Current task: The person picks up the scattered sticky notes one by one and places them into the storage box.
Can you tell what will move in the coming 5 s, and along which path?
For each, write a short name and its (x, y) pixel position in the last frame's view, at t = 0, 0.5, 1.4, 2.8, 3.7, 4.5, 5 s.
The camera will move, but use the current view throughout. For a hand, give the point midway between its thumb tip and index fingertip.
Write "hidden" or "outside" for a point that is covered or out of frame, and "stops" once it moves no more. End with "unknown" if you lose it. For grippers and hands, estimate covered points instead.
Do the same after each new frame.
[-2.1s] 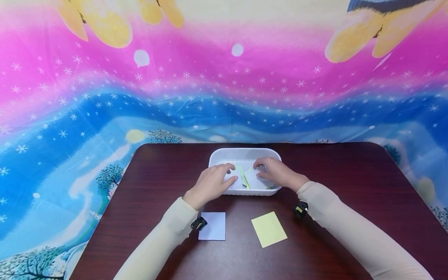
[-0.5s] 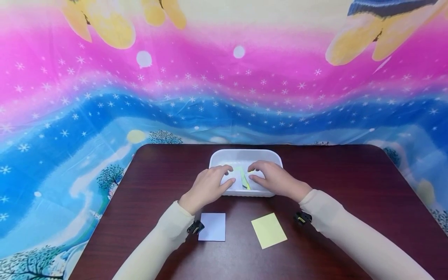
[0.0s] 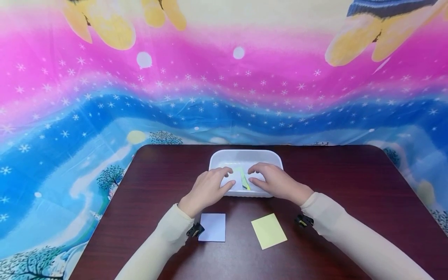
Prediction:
left hand: (236, 178) (236, 179) (234, 182) (231, 191) (228, 197) (224, 206) (223, 212)
right hand: (251, 178) (250, 180) (250, 187) (248, 197) (247, 204) (245, 210) (244, 213)

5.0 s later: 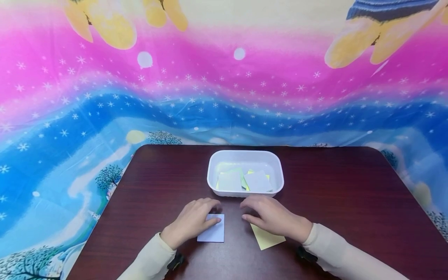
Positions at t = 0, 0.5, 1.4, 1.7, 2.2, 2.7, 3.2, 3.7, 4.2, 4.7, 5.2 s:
lavender sticky note pad: (211, 228) (211, 228) (213, 229) (212, 229) (210, 228) (209, 229) (211, 227) (212, 224) (213, 220) (214, 216) (215, 214)
left hand: (223, 213) (221, 223) (219, 229) (219, 229) (217, 224) (216, 223) (216, 223) (216, 222) (218, 217) (219, 214) (220, 211)

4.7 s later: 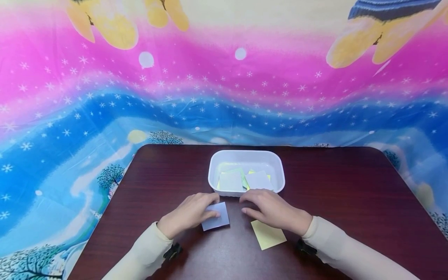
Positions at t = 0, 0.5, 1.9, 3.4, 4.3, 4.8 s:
lavender sticky note pad: (215, 216) (216, 214) (219, 204) (221, 194) (222, 187) (225, 184)
left hand: (219, 214) (221, 211) (222, 199) (225, 190) (227, 184) (228, 179)
right hand: (243, 207) (243, 206) (246, 199) (249, 193) (250, 191) (251, 189)

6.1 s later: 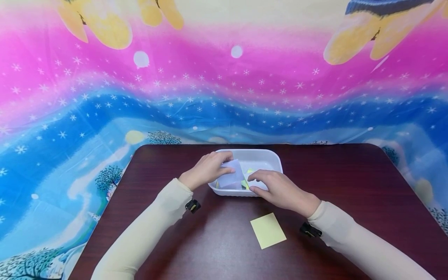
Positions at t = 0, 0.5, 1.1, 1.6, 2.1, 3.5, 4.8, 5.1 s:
lavender sticky note pad: (230, 174) (234, 177) (236, 179) stops
left hand: (235, 169) (241, 173) (243, 175) (243, 173) (245, 170) (244, 168) (246, 177) (246, 179)

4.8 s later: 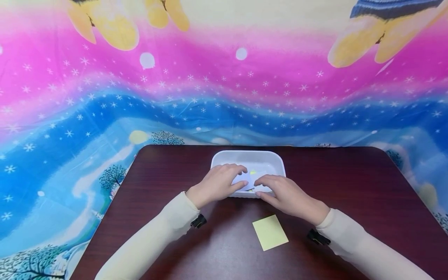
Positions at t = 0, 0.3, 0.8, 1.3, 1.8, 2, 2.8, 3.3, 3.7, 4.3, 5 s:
left hand: (249, 178) (249, 180) (250, 187) (250, 193) (250, 198) (250, 200) (251, 209) (250, 211) (250, 213) stops
right hand: (258, 191) (258, 192) (259, 194) (261, 199) (262, 203) (262, 204) (263, 216) (264, 223) (263, 227) (264, 231) (267, 231)

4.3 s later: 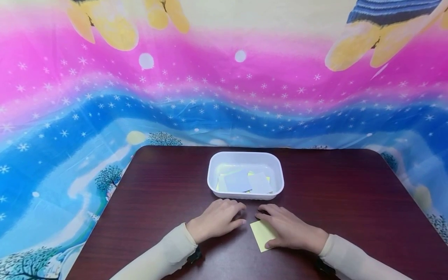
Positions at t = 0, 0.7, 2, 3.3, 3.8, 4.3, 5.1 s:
yellow sticky note pad: (268, 234) (269, 233) (273, 224) (275, 210) (276, 205) (277, 199) (278, 190)
left hand: (247, 216) (248, 218) (250, 213) (251, 202) (251, 197) (251, 193) (251, 188)
right hand: (262, 232) (265, 232) (266, 219) (269, 206) (270, 200) (272, 193) (272, 183)

